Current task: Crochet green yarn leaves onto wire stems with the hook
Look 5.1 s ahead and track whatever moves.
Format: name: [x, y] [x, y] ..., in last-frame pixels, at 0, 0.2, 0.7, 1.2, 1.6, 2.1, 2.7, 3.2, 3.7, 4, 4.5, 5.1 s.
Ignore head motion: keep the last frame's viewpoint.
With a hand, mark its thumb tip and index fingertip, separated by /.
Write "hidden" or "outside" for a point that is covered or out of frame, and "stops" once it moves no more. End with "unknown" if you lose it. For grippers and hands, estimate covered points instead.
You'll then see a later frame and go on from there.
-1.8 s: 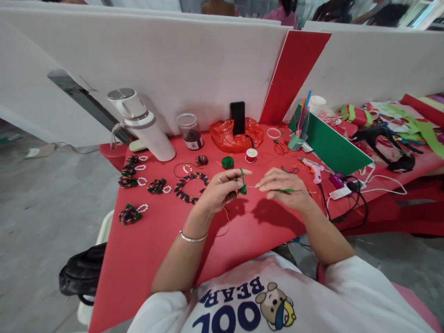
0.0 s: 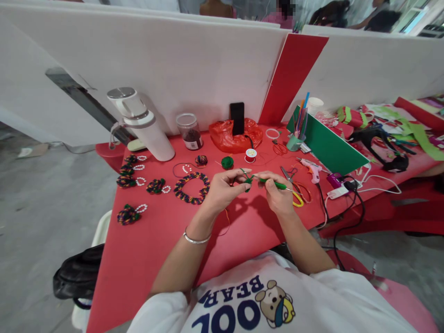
green-handled crochet hook: [275, 184] [275, 185] [274, 185] [274, 188] [275, 187] [254, 192] [257, 193] [250, 200] [257, 196] [253, 194] [251, 198] [251, 198]
small green crocheted leaf: [248, 184] [248, 184] [248, 185] [249, 187] [250, 189] [239, 200] [237, 196] [236, 206] [224, 205] [227, 207] [230, 211] [228, 206]
left hand: [252, 186]/[251, 172] [252, 187]/[250, 169] [252, 189]/[251, 170] [253, 191]/[252, 177] [254, 196]/[253, 180] [246, 207]/[241, 192] [244, 199]/[240, 194] [238, 198]/[234, 206] [226, 197]/[223, 200] [228, 199]/[225, 202] [235, 203]/[229, 205] [231, 199]/[226, 202]
right hand: [266, 180]/[259, 178] [265, 181]/[259, 179] [266, 181]/[259, 179] [262, 186]/[259, 180] [260, 182]/[256, 177] [242, 191]/[242, 188] [245, 190]/[242, 187] [241, 197]/[236, 193] [250, 191]/[244, 193] [242, 192]/[250, 204] [235, 206]/[230, 191] [275, 187]/[273, 178]

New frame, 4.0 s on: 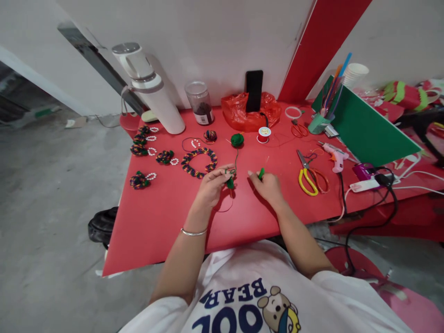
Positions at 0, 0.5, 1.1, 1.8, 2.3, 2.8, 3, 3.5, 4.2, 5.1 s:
small green crocheted leaf: [230, 183] [233, 188] [231, 183] [220, 181] [216, 182] [220, 184] [221, 184] [223, 187] [223, 187] [220, 180]
scissors with yellow and red handles: [309, 175] [309, 175] [309, 175] [315, 178] [257, 207] [253, 202] [252, 201] [251, 198] [251, 197] [277, 180]
left hand: [232, 175]/[229, 178] [238, 180]/[233, 182] [234, 175]/[230, 179] [225, 169]/[227, 176] [221, 169]/[223, 180] [227, 167]/[226, 183] [229, 168]/[227, 184] [231, 171]/[227, 185] [232, 175]/[226, 188] [222, 163]/[222, 177]
right hand: [249, 171]/[257, 185] [239, 184]/[235, 168] [287, 170]/[286, 160] [310, 180]/[321, 167] [251, 206]/[244, 206] [244, 198]/[242, 203] [242, 195]/[241, 200] [245, 191]/[238, 195] [246, 185]/[235, 193] [270, 180]/[273, 167]

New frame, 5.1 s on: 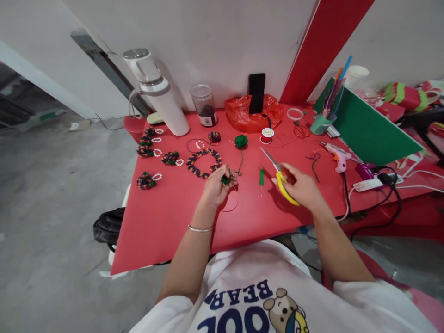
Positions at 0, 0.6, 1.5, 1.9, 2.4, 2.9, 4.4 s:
small green crocheted leaf: [225, 179] [235, 174] [237, 175] [236, 175] [238, 178] [241, 175] [239, 173]
scissors with yellow and red handles: [282, 179] [300, 176] stops
left hand: [227, 163]/[228, 177] [234, 177]/[237, 167] [243, 174]/[234, 174] [243, 175]/[231, 174] [242, 175]/[238, 175] [231, 169]/[228, 167] [240, 172]/[236, 171]
right hand: [275, 180]/[277, 168] [244, 181]/[245, 178] [242, 172]/[240, 172] [242, 172]/[239, 172] [242, 172]/[238, 170] [245, 169]/[243, 164] [242, 173]/[240, 170]

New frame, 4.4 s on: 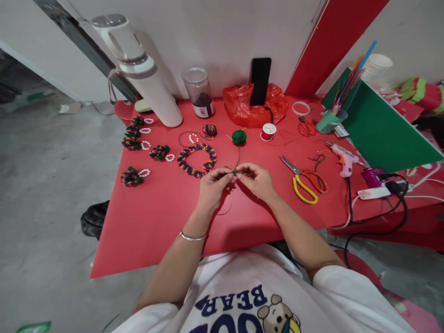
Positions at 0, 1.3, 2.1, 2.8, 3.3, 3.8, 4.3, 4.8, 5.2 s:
small green crocheted leaf: [234, 175] [231, 177] [240, 185] [243, 187] [239, 183] [235, 181] [236, 183] [237, 184] [233, 174]
left hand: [235, 174]/[231, 171] [233, 172]/[231, 169] [244, 183]/[240, 175] [247, 186]/[243, 182] [243, 179]/[239, 177] [238, 176]/[237, 178] [240, 177]/[236, 180] [240, 178]/[236, 181] [233, 172]/[228, 176]
right hand: [237, 174]/[236, 171] [238, 171]/[236, 176] [248, 163]/[246, 166] [249, 160]/[249, 159] [245, 165]/[245, 162] [240, 173]/[234, 174] [241, 173]/[237, 177] stops

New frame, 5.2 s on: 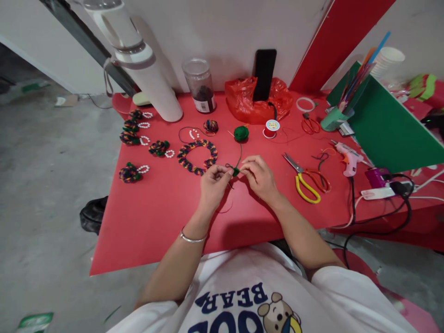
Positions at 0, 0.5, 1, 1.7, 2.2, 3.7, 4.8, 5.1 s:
small green crocheted leaf: [235, 172] [232, 167] [239, 169] [242, 172] [238, 169] [235, 172] [222, 170] [220, 168]
left hand: [235, 170]/[229, 174] [233, 168]/[230, 170] [242, 173]/[238, 173] [246, 177]/[239, 177] [235, 176]/[238, 176] [235, 170]/[228, 174] [223, 164]/[216, 164] [221, 163]/[217, 161]
right hand: [243, 169]/[240, 172] [232, 181]/[230, 182] [241, 169]/[241, 166] [244, 165]/[243, 161] [238, 172]/[239, 166] [239, 174]/[236, 175] [245, 164]/[243, 161] [244, 160]/[242, 158]

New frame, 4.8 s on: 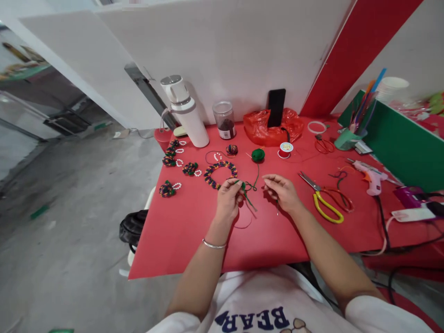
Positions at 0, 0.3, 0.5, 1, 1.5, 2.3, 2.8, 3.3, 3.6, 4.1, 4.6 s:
small green crocheted leaf: [243, 187] [242, 185] [239, 185] [242, 185] [240, 183] [246, 185] [251, 189] [249, 187] [249, 188] [248, 188] [253, 189]
green yarn ball: [258, 155] [258, 155] [256, 156] [262, 146] [266, 148] [272, 150] stops
thin metal needle: [248, 154] [248, 154] [248, 154] [248, 154] [254, 161] [266, 176] [269, 166] [273, 166] [272, 166] [272, 165] hidden
left hand: [244, 182]/[238, 182] [242, 180]/[238, 179] [242, 179]/[239, 178] [243, 180]/[240, 179] [242, 180]/[239, 179] [249, 185]/[245, 181] [252, 187]/[249, 185] [247, 187]/[243, 180] [231, 187]/[238, 184] [247, 199]/[252, 202] [251, 189]/[251, 189]
right hand: [264, 182]/[261, 179] [262, 179]/[260, 177] [260, 167]/[256, 157] [263, 150]/[258, 147] [254, 152]/[251, 150] [266, 174]/[267, 174] [265, 174]/[261, 177] [267, 172]/[263, 175] [267, 172]/[262, 176] [267, 171]/[262, 175] [256, 189]/[254, 189]

